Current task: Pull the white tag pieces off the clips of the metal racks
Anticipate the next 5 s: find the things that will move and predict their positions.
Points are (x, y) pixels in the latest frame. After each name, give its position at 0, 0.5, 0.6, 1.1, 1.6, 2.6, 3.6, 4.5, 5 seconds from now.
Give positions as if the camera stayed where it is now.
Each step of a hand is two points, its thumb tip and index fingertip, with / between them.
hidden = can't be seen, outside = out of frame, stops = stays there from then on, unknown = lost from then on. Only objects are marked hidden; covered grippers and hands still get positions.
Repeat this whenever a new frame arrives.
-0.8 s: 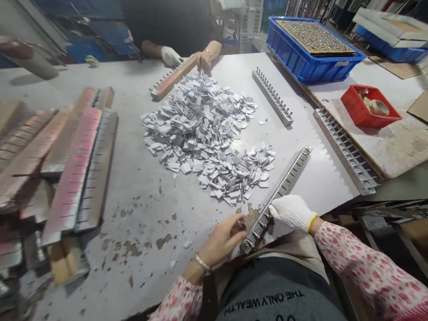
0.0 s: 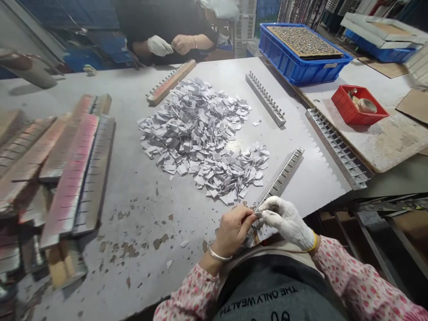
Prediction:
long metal clip rack: (272, 198) (272, 198) (272, 198) (271, 195) (270, 196) (271, 197) (271, 195) (262, 206) (269, 199)
small white tag piece: (258, 215) (261, 228) (261, 231) hidden hidden hidden hidden hidden hidden
small white tag piece: hidden hidden hidden hidden hidden hidden hidden (234, 185) (257, 225)
left hand: (255, 215)/(255, 220) (261, 230)/(254, 243) (262, 233)/(253, 247) (257, 236)/(260, 213) (255, 232)/(256, 212) (255, 226)/(252, 235) (256, 233)/(261, 213) (233, 185)/(236, 187) (255, 227)/(251, 232)
right hand: (262, 213)/(262, 212) (264, 224)/(268, 236) (263, 227)/(267, 240) (271, 196)/(280, 203) (266, 200)/(271, 204) (260, 223)/(261, 228) (273, 191)/(281, 197) (266, 195)/(275, 201) (260, 219)/(267, 230)

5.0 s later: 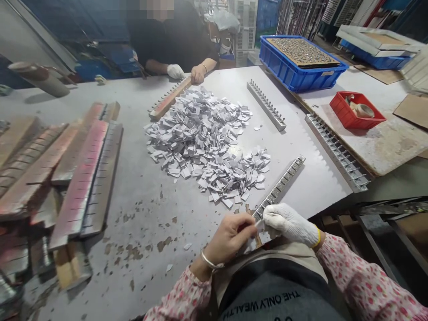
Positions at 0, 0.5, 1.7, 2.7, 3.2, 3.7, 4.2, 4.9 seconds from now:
long metal clip rack: (270, 202) (270, 202) (265, 206) (278, 206) (278, 206) (281, 204) (271, 204) (268, 202)
small white tag piece: (259, 226) (266, 232) hidden hidden hidden hidden hidden hidden
left hand: (257, 227)/(254, 233) (263, 230)/(259, 246) (239, 204)/(243, 194) (265, 231)/(258, 243) (270, 235)/(257, 247) (261, 232)/(267, 219) (253, 220)/(257, 216) (251, 220)/(256, 217)
right hand: (263, 219)/(269, 231) (268, 221)/(271, 234) (271, 193)/(278, 198) (267, 226)/(272, 237) (272, 228)/(271, 240) (299, 196)/(298, 207) (286, 188)/(289, 196) (281, 187)/(288, 192)

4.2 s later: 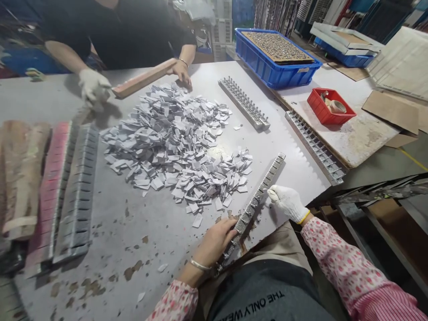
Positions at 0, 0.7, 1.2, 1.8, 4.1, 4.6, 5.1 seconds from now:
long metal clip rack: (253, 210) (250, 209) (248, 212) (242, 235) hidden hidden (237, 221)
left hand: (236, 229)/(241, 223) (234, 229)/(240, 224) (234, 230)/(240, 224) (228, 255)/(234, 245) unknown
right hand: (269, 191)/(273, 198) (264, 189)/(271, 194) (263, 190)/(267, 191) (259, 206)/(266, 215) unknown

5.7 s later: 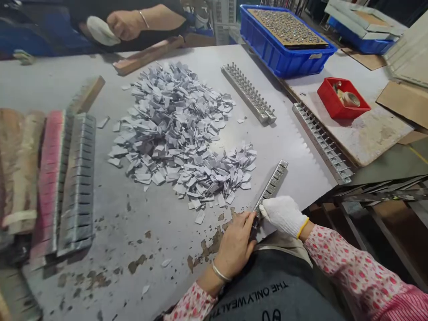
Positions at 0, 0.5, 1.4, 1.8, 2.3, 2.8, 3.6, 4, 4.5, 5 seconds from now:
long metal clip rack: (255, 218) (250, 227) (249, 183) (249, 183) (257, 223) (257, 222) (242, 246) (241, 247) (241, 247) (251, 228)
small white tag piece: hidden hidden hidden hidden hidden hidden hidden (245, 219) (256, 236) hidden
left hand: (249, 241)/(256, 214) (254, 231)/(252, 209) unknown
right hand: (263, 207)/(269, 210) (263, 210)/(268, 211) (228, 195)/(230, 199) (234, 227)/(238, 227) (270, 214)/(271, 230) (265, 201)/(273, 205) (254, 210)/(252, 203) (250, 219)/(248, 218) (257, 225)/(261, 237) (266, 198)/(274, 204)

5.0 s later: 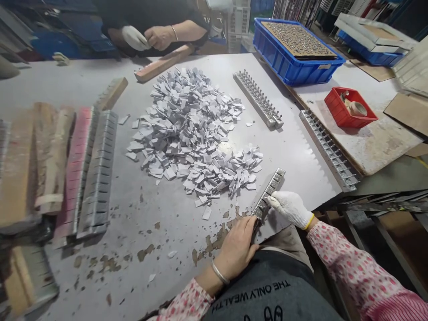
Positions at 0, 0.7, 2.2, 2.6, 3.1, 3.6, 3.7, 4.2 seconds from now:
long metal clip rack: (253, 225) (242, 241) (251, 226) (250, 224) (243, 234) (244, 238) stops
small white tag piece: hidden hidden hidden hidden hidden (252, 213) (257, 229) (262, 213)
left hand: (256, 243)/(260, 219) (223, 221)/(221, 213) (258, 236)/(261, 214) (254, 238)/(260, 214) (238, 189)/(237, 189) (253, 213)/(248, 219) (256, 221)/(250, 229) (259, 213)/(257, 224)
right hand: (268, 197)/(276, 204) (262, 201)/(268, 205) (271, 191)/(278, 199) (267, 192)/(273, 196) (265, 192)/(273, 196) (254, 210)/(260, 221) (258, 213)/(261, 227) (267, 201)/(268, 214)

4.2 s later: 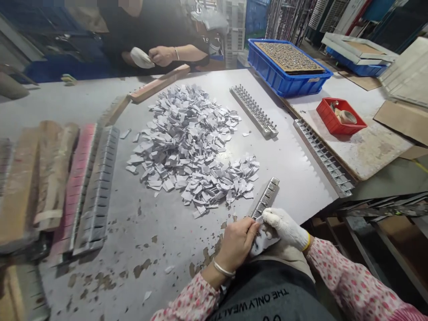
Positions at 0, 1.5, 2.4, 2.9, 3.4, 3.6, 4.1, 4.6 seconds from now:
long metal clip rack: (249, 234) (249, 234) hidden hidden (266, 240) (270, 278) (261, 262) (255, 266)
left hand: (256, 222)/(255, 234) (234, 200)/(232, 201) unknown
right hand: (264, 210)/(265, 223) (239, 214)/(243, 205) unknown

